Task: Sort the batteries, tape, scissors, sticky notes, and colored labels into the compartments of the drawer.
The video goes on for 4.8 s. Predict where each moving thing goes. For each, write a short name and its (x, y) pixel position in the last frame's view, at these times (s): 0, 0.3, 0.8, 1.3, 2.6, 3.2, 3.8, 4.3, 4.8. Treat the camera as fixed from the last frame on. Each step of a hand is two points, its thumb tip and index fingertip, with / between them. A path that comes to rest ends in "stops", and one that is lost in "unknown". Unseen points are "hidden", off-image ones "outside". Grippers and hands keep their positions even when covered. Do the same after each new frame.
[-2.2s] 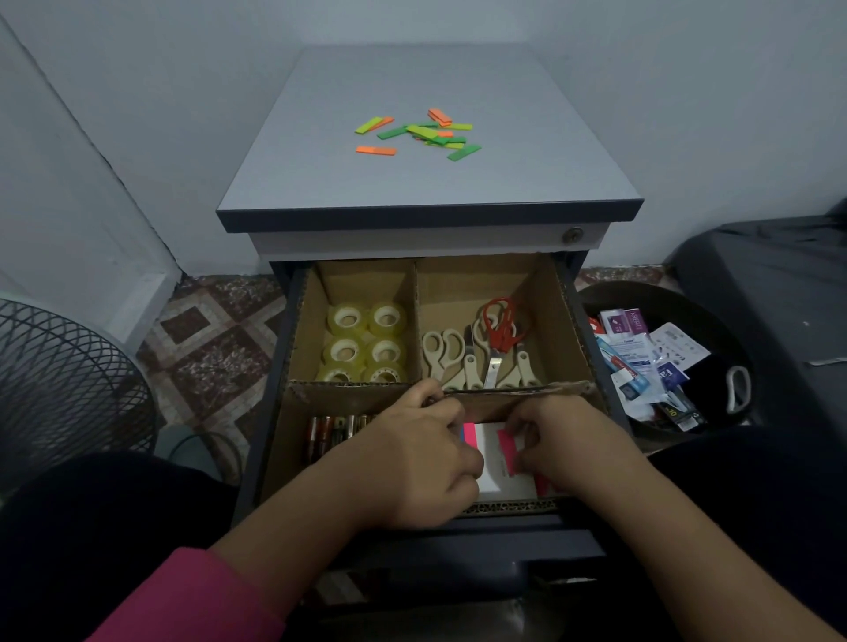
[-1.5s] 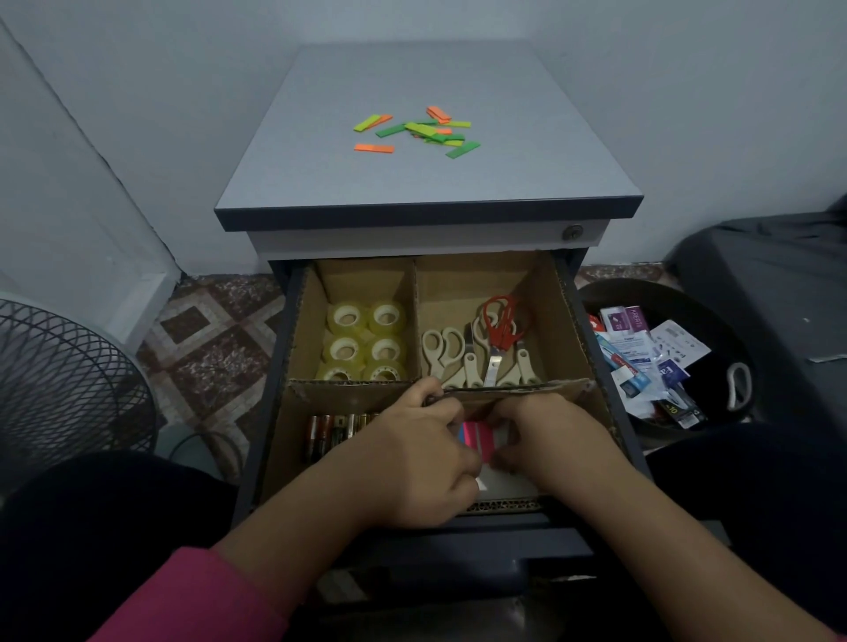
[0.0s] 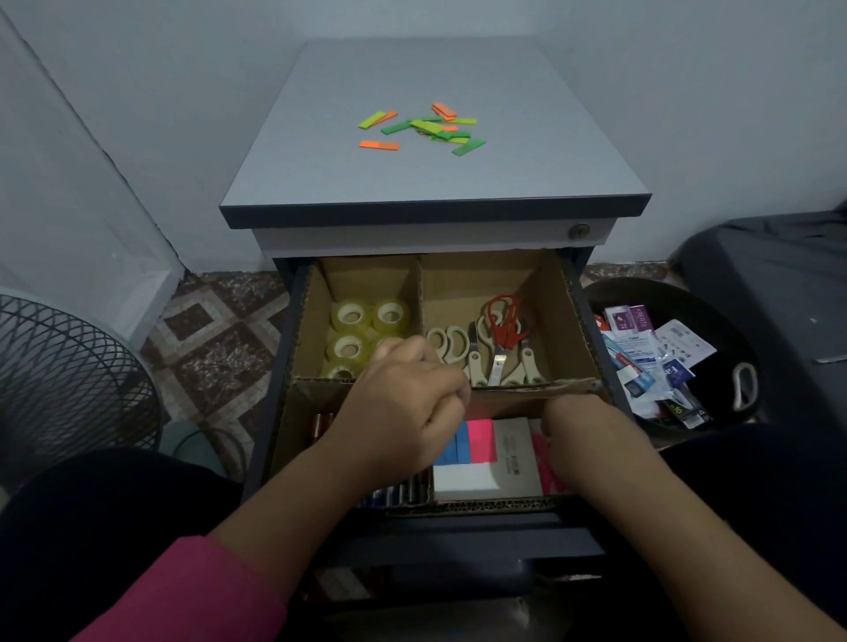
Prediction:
pink sticky label strip: (541, 450) (523, 439) (516, 453) (502, 441) (501, 440) (501, 440) hidden hidden hidden
pink sticky label strip: hidden hidden hidden hidden (541, 458) (543, 459) (497, 441) (486, 444) (496, 444)
left hand: (451, 387)/(454, 409) (467, 436)/(473, 452) (495, 461)/(485, 467) (499, 465)/(498, 467) (434, 344)/(464, 368) (433, 347)/(463, 374) (442, 356)/(470, 383) (451, 364)/(475, 391) (484, 454)/(466, 468)
right hand: (550, 430)/(547, 442) (535, 425)/(521, 430) (529, 461)/(497, 446) (508, 448)/(486, 416) (546, 429)/(548, 438) (553, 434)/(551, 430) (519, 431)/(510, 454) (507, 432)/(497, 460) (515, 443)/(504, 438)

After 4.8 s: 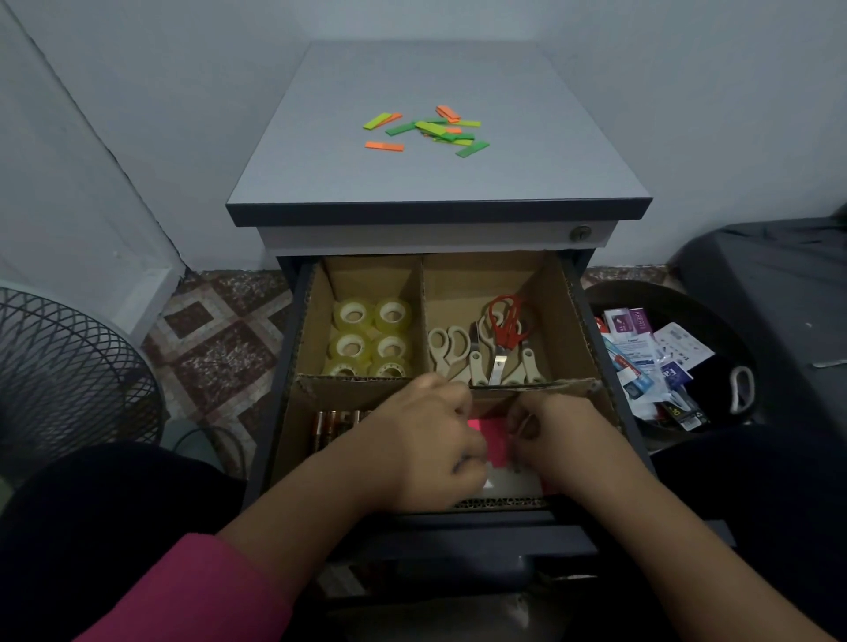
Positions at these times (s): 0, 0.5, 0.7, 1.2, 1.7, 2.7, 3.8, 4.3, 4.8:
pink sticky label strip: hidden hidden hidden hidden (546, 468) (542, 453) (497, 439) stops
left hand: (486, 452)/(468, 466) (492, 461)/(468, 468) (496, 461)/(476, 467) (498, 459)/(487, 462) (465, 397)/(467, 417) (475, 405)/(472, 422) (501, 460)/(490, 460) (498, 459)/(481, 461) (473, 392)/(468, 412)
right hand: (516, 442)/(505, 437) (490, 454)/(475, 420) (487, 447)/(474, 416) (483, 448)/(475, 416) (563, 430)/(555, 439) (542, 432)/(548, 439) (503, 444)/(485, 424) (498, 445)/(478, 420) (556, 423)/(550, 434)

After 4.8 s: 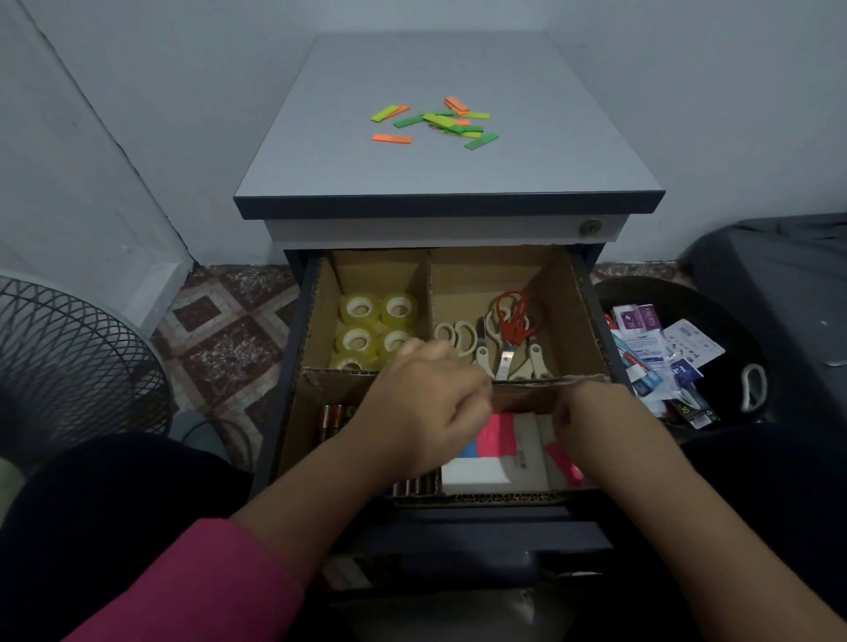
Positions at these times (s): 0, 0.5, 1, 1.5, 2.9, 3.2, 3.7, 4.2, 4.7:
pink sticky label strip: (560, 459) (555, 454) (551, 450) (547, 438) (532, 437) (488, 437) stops
left hand: (481, 386)/(475, 406) (469, 372)/(470, 398) (472, 376)/(469, 404) (474, 379)/(468, 405) (469, 377)/(468, 404) (456, 353)/(474, 384) (453, 354)/(476, 383) (456, 356)/(474, 385) (462, 357)/(479, 386)
right hand: (564, 419)/(558, 430) (559, 433)/(553, 432) (560, 445)/(561, 455) (549, 432)/(558, 450) (537, 428)/(532, 429) (493, 414)/(469, 411) (479, 448)/(470, 433) (478, 459)/(470, 448) (477, 457)/(477, 452)

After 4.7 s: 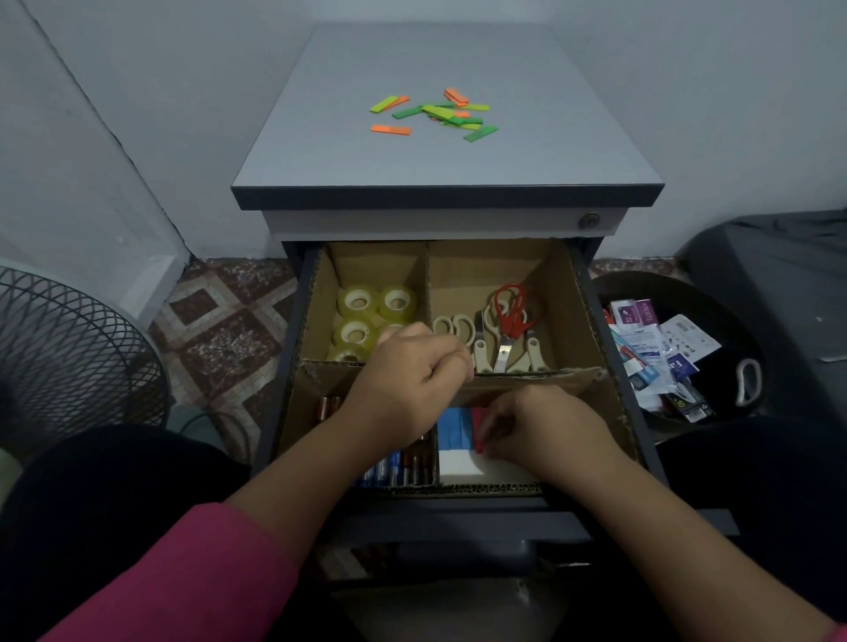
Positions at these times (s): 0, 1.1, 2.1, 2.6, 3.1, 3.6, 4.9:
pink sticky label strip: (479, 429) (501, 426) stops
left hand: (460, 349)/(477, 378) (511, 447)/(477, 468) (510, 444)/(485, 462) (513, 441)/(491, 458) (513, 442)/(486, 457) stops
right hand: (474, 449)/(474, 444) (518, 435)/(513, 431) (481, 423)/(477, 397) (506, 427)/(495, 400) (509, 433)/(487, 402) (519, 432)/(501, 406) (543, 424)/(550, 437)

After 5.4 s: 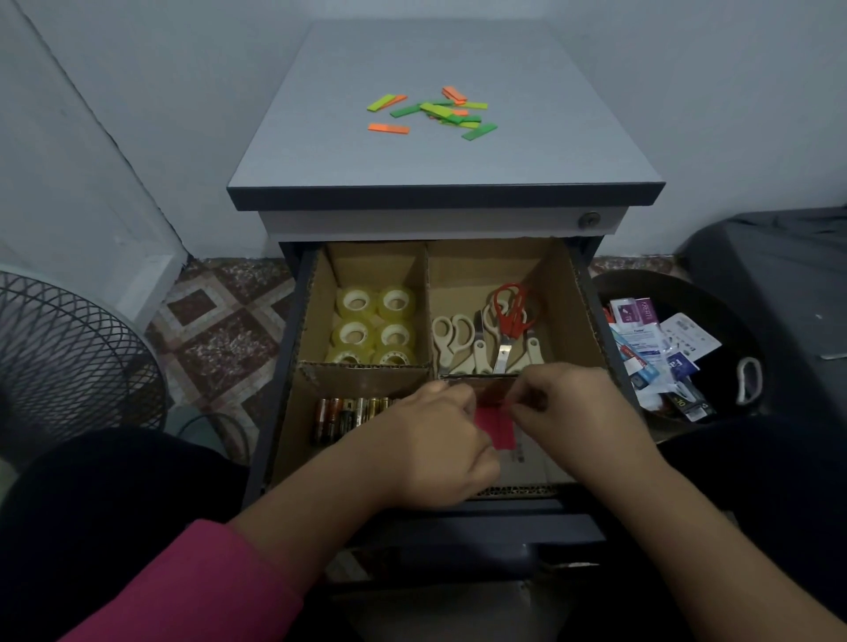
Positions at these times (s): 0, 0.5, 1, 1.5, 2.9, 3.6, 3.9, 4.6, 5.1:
right hand: (511, 407)/(505, 408) (502, 431)/(495, 430) (508, 435)/(493, 427) (487, 432)/(482, 417) (509, 435)/(494, 411) (483, 423)/(480, 407) (514, 431)/(495, 405) (505, 439)/(491, 411) (505, 438)/(489, 407)

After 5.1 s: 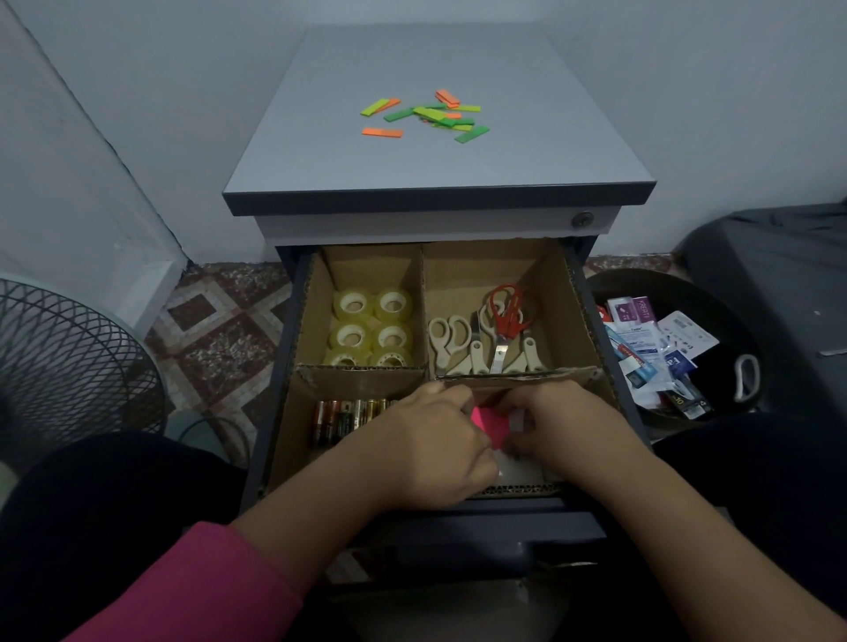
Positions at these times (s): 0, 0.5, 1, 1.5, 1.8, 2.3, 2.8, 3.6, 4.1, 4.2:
left hand: (500, 442)/(481, 450) (481, 431)/(486, 436) (487, 439)/(486, 449) (487, 436)/(488, 446) (480, 446)/(480, 459) (481, 440)/(484, 449) (480, 437)/(479, 445) (469, 274)/(483, 271) (397, 151)/(403, 142) (405, 145)/(412, 134)
right hand: (501, 438)/(486, 407) (518, 418)/(504, 415) (475, 425)/(474, 410) (489, 427)/(471, 411) (493, 430)/(472, 411) (493, 427)/(478, 412) (494, 424)/(478, 411) (494, 283)/(482, 285) (493, 143)/(484, 152) (496, 129)/(488, 133)

